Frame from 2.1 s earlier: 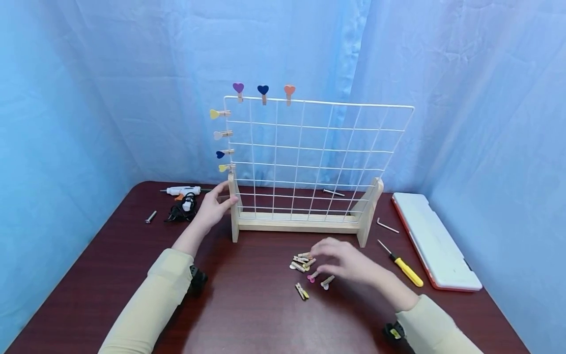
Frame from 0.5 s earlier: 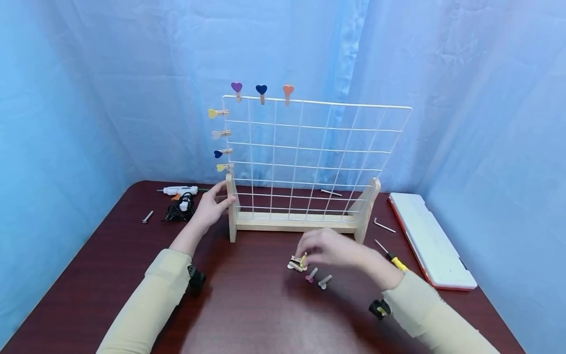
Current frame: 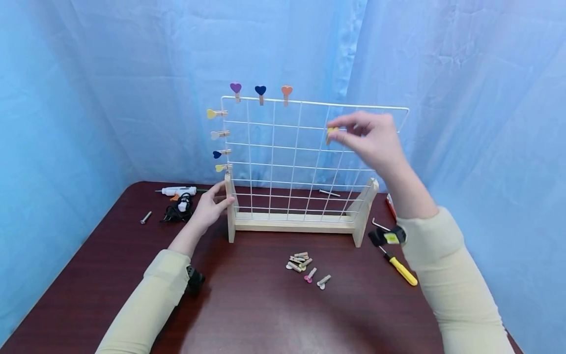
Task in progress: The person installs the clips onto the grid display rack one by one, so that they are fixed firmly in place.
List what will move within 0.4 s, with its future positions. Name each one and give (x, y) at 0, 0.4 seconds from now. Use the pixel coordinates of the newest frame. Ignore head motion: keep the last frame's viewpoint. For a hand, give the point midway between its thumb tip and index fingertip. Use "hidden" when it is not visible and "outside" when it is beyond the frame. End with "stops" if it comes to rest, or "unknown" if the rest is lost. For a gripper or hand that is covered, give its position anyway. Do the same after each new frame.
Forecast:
yellow heart clip: (331, 135) (328, 95)
right hand: (331, 134) (332, 90)

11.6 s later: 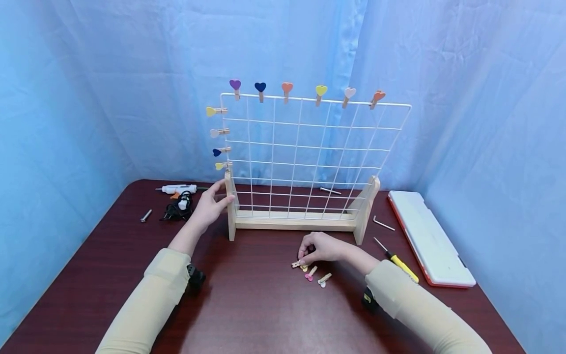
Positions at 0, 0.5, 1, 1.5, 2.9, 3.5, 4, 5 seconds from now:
pale pink heart clip: (298, 263) (300, 259) (310, 234) (368, 160) (401, 99) stops
yellow heart clip: (305, 267) (305, 267) (305, 267) (305, 267) (305, 267) (305, 267) (305, 264) (321, 232)
right hand: (305, 260) (303, 253) (311, 230) (374, 157) (409, 91) (323, 210) (306, 259) (322, 234)

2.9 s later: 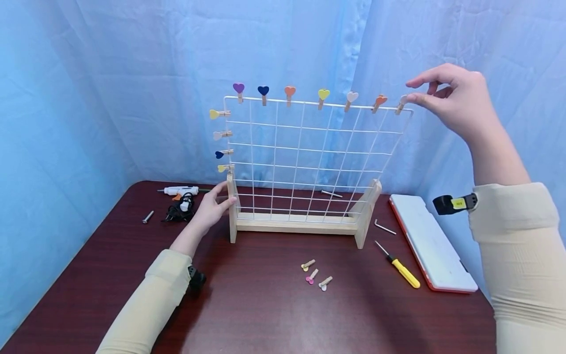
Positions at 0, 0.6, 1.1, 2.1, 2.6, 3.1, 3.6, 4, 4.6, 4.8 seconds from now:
yellow heart clip: (308, 265) (308, 265) (306, 266) (323, 235) (377, 177) (420, 136) (409, 126) (410, 127) stops
right hand: (410, 95) (324, 213) (307, 262) (323, 237) (383, 174) (436, 132) (425, 124) (426, 126) (343, 203) (322, 238)

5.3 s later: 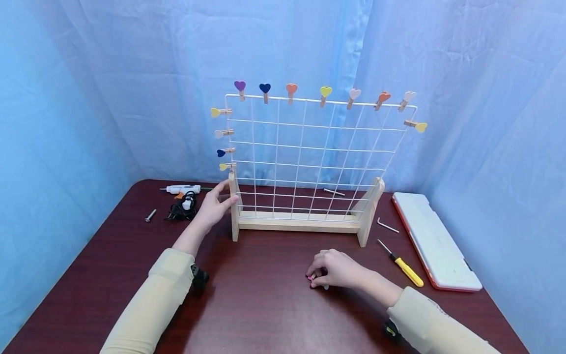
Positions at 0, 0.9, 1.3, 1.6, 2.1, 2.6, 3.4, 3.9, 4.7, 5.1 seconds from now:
hot pink heart clip: (312, 277) (320, 256) (342, 218) (384, 185) (414, 152) (406, 146) stops
white heart clip: (325, 286) (325, 286) (325, 286) (325, 286) (325, 286) (325, 286) (325, 286) (325, 286) (326, 285) (329, 273)
right hand: (313, 278) (322, 256) (349, 219) (394, 188) (423, 154) (415, 147) (402, 164) (334, 256) (325, 287) (330, 272)

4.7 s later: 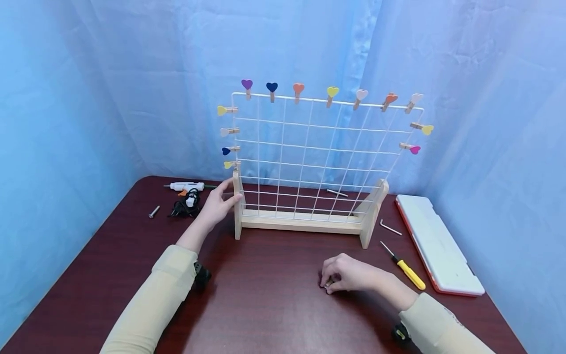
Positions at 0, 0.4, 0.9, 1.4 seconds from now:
white heart clip: (328, 285) (331, 274) (366, 210) (408, 174)
right hand: (327, 287) (333, 273) (374, 212) (420, 174)

